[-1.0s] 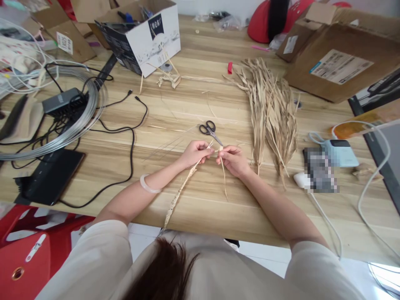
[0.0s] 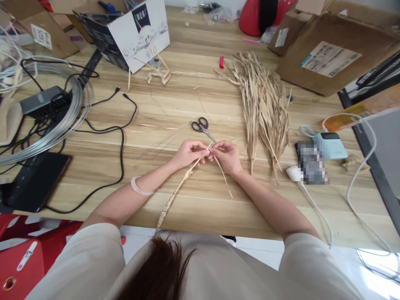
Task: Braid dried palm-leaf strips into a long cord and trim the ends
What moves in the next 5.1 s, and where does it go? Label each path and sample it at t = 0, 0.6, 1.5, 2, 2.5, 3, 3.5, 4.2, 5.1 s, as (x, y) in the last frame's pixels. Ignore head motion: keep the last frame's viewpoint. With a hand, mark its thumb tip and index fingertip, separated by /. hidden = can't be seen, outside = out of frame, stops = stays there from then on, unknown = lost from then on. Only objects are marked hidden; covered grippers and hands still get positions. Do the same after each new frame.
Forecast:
left hand: (213, 152)/(209, 154) (213, 153)/(210, 155) (212, 153)/(209, 153) (209, 152)/(211, 148) (206, 145)/(206, 140) (205, 144)/(204, 139) (207, 148)/(207, 148) (211, 150)/(207, 152) (209, 143)/(205, 153)
right hand: (210, 149)/(215, 149) (210, 150)/(212, 148) (209, 151)/(208, 144) (209, 153)/(205, 146) (209, 155)/(208, 154) (209, 157)/(210, 158) (206, 153)/(207, 157) (210, 154)/(205, 152) (207, 153)/(207, 157)

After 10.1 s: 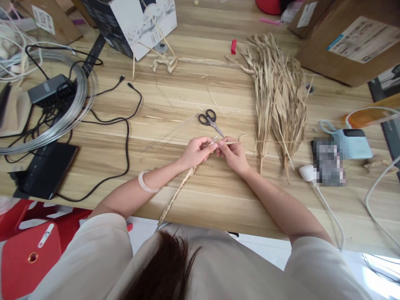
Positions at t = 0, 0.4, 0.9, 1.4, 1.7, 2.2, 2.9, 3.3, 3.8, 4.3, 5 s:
left hand: (220, 145)/(215, 151) (220, 145)/(214, 151) (220, 145)/(214, 151) (220, 145)/(214, 150) (221, 145)/(214, 150) (220, 144)/(214, 150) (217, 141)/(213, 149) (216, 141)/(212, 149) (217, 141)/(213, 150) (216, 141)/(213, 149) (213, 140)/(212, 149)

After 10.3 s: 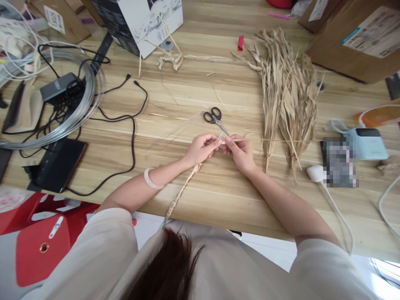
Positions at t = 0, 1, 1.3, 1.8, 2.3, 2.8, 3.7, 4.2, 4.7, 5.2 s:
right hand: (226, 138)/(225, 147) (226, 138)/(224, 147) (226, 138)/(224, 147) (227, 137)/(225, 146) (227, 137)/(224, 147) (230, 134)/(227, 145) (231, 136)/(233, 140) (233, 135)/(234, 142) (240, 131)/(232, 142) (238, 132)/(231, 143)

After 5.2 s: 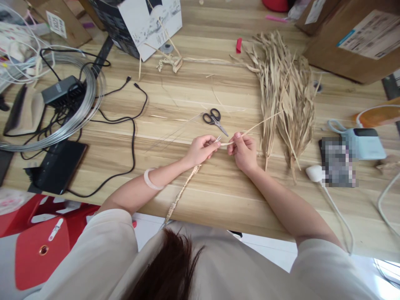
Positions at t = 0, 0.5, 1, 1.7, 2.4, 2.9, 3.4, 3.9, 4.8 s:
right hand: (237, 133)/(231, 144) (233, 135)/(232, 144) (232, 136)/(233, 143) (229, 136)/(229, 146) (227, 137)/(228, 147) (226, 139)/(226, 146) (226, 140)/(226, 147) (228, 137)/(227, 146) (231, 135)/(226, 133)

